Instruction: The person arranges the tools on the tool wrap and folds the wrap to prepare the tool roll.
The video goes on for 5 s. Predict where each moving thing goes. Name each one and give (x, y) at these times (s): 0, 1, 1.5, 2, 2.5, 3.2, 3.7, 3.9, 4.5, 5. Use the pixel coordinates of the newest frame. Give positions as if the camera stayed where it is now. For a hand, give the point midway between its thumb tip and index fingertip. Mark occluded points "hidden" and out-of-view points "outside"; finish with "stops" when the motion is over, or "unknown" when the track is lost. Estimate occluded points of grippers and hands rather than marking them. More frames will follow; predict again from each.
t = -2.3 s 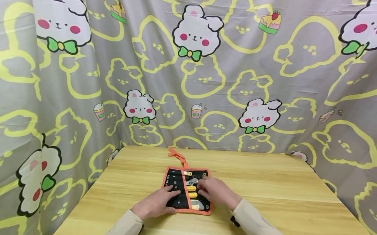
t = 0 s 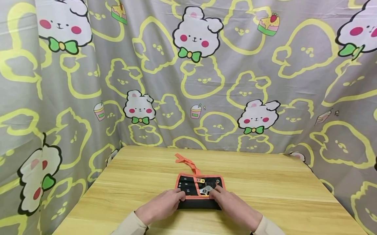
black tool wrap with orange trim and strap: (200, 193) (201, 193) (201, 196) (200, 199) (199, 202) (203, 196) (203, 200) (202, 199) (200, 196) (201, 205)
right hand: (212, 202) (215, 206) (215, 205) (216, 207) (214, 203) (214, 196) (216, 194) (217, 194) (214, 202) (215, 209)

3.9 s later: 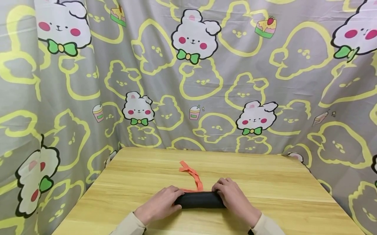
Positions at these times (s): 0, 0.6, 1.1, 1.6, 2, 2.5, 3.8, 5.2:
black tool wrap with orange trim and strap: (201, 200) (199, 197) (199, 206) (200, 207) (199, 206) (199, 201) (202, 205) (202, 206)
right hand: (215, 195) (213, 202) (214, 210) (214, 206) (214, 209) (213, 213) (216, 204) (221, 212)

